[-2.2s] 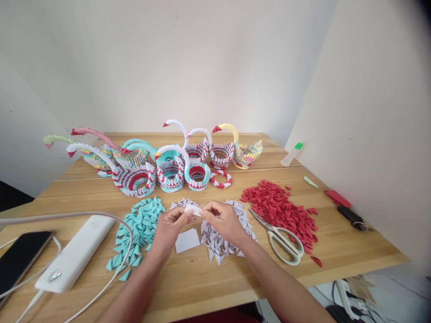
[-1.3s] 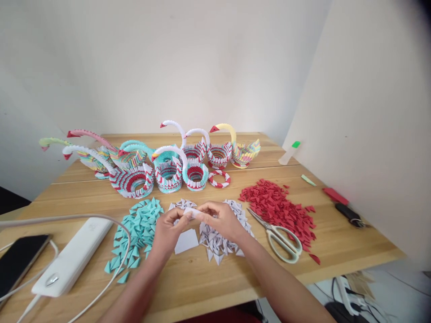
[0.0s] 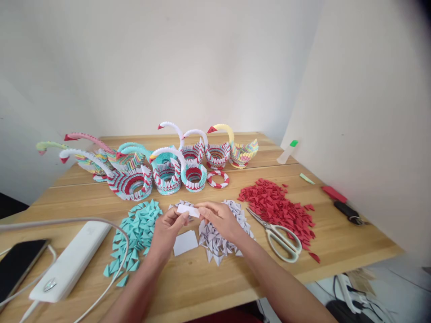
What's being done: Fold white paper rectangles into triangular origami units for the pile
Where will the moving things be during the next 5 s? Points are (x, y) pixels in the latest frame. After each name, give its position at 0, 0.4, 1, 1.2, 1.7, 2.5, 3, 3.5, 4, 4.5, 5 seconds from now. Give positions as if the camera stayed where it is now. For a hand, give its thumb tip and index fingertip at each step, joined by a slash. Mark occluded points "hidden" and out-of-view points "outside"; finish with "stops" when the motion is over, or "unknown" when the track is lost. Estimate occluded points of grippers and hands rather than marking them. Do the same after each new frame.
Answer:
small folded white paper: (189, 211) (189, 211) (193, 217) (193, 213) (196, 215) (195, 219) (196, 218) (197, 222) (196, 218) (193, 215) (191, 211)
left hand: (189, 213)/(187, 223) (189, 212)/(187, 223) (192, 215)/(190, 228) (192, 216)/(191, 225) (194, 220)/(195, 225) (192, 218)/(192, 224) (194, 219)/(194, 224) (195, 224)/(195, 229) (197, 221)/(195, 226) (191, 218)/(190, 218) (188, 213)/(190, 207)
right hand: (199, 210)/(194, 213) (198, 216)/(202, 223) (201, 218)/(196, 222) (199, 217)/(197, 220) (200, 214)/(197, 210) (199, 215)/(196, 214) (199, 214)/(198, 218) (199, 215)/(200, 220) (197, 217)/(195, 218) (199, 216)/(195, 208) (199, 215)/(190, 218)

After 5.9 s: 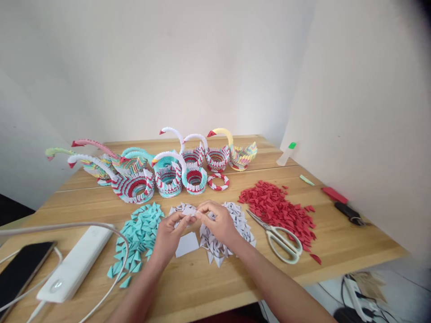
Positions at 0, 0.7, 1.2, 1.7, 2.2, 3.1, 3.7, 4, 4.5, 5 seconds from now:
small folded white paper: (191, 214) (191, 212) (194, 215) (198, 218) (194, 218) (191, 223) (189, 222) (191, 221) (193, 223) (200, 221)
left hand: (190, 217)/(193, 222) (194, 218)/(196, 224) (193, 218)/(193, 223) (195, 217)/(195, 223) (194, 217)/(194, 220) (190, 216)/(189, 225) (190, 215)/(189, 223) (191, 216)/(190, 223) (192, 218)/(192, 223) (199, 224)/(196, 228)
right hand: (198, 214)/(197, 216) (199, 214)/(199, 211) (197, 220)/(192, 212) (199, 214)/(197, 214) (199, 213)/(196, 213) (199, 218)/(190, 221) (199, 217)/(189, 219) (198, 214)/(192, 213) (196, 217)/(196, 223) (199, 213)/(200, 217)

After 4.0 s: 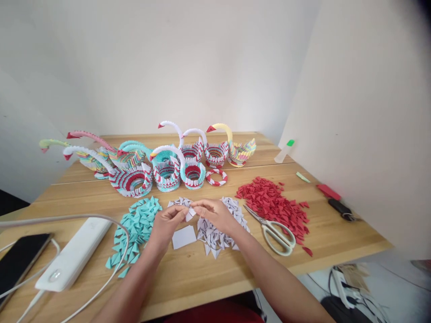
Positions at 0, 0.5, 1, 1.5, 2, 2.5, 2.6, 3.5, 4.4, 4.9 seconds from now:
small folded white paper: (190, 214) (191, 216) (198, 214) (191, 204) (191, 208) (192, 206) (192, 207) (195, 208) stops
left hand: (190, 209)/(188, 216) (191, 211)/(190, 216) (197, 217)/(194, 221) (189, 209)/(189, 215) (190, 210)/(190, 218) (192, 212)/(191, 219) stops
right hand: (196, 207)/(191, 206) (195, 210)/(194, 216) (197, 207)/(198, 211) (194, 210)/(195, 208) (198, 209)/(195, 211) (198, 207)/(198, 209) (198, 207)/(198, 210) (199, 203)/(198, 206) (196, 207)/(202, 212) (197, 208)/(203, 212)

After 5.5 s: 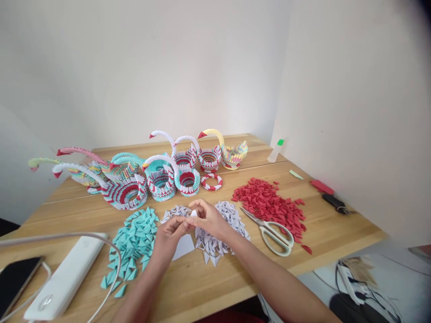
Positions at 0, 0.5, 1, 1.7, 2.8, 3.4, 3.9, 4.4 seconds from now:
small folded white paper: (193, 214) (190, 215) (187, 216) (186, 220) (185, 220) (183, 222) (184, 226) (188, 220)
left hand: (189, 221)/(190, 224) (187, 218)/(188, 224) (180, 212)/(189, 217) (189, 219)/(188, 227) (186, 218)/(186, 227) (183, 217)/(181, 228) (187, 219)/(184, 229) (191, 221)/(192, 222)
right hand: (187, 219)/(191, 211) (200, 199)/(198, 208) (194, 213)/(189, 215) (192, 214)/(191, 219) (189, 217)/(189, 220) (192, 216)/(187, 216) (191, 221)/(188, 223) (192, 216)/(191, 218)

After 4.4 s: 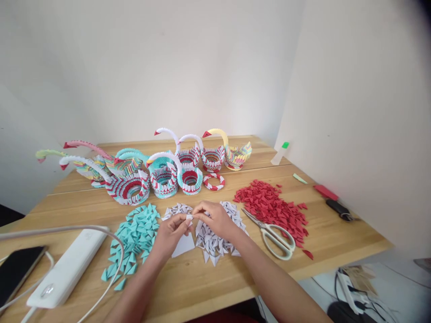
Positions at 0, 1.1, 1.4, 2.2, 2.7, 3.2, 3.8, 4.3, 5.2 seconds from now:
right hand: (194, 214)/(193, 216) (196, 212)/(195, 217) (196, 213)/(195, 218) (195, 214)/(195, 219) (196, 211)/(199, 221) (195, 212)/(199, 223) (194, 213)/(195, 223) (190, 221)/(189, 220) (194, 214)/(191, 218)

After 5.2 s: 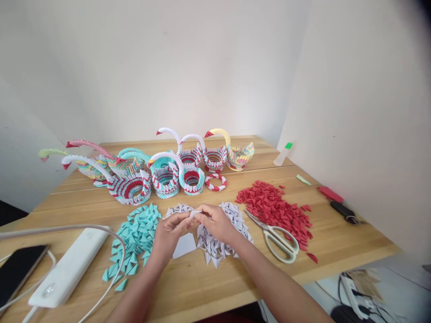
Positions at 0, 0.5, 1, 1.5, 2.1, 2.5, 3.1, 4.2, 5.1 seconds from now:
left hand: (191, 219)/(193, 218) (188, 217)/(187, 226) (190, 219)/(191, 225) (191, 220)/(191, 226) (191, 220)/(191, 226) (193, 220)/(191, 226) (192, 220)/(190, 228) (192, 220)/(194, 226) (191, 221)/(192, 230)

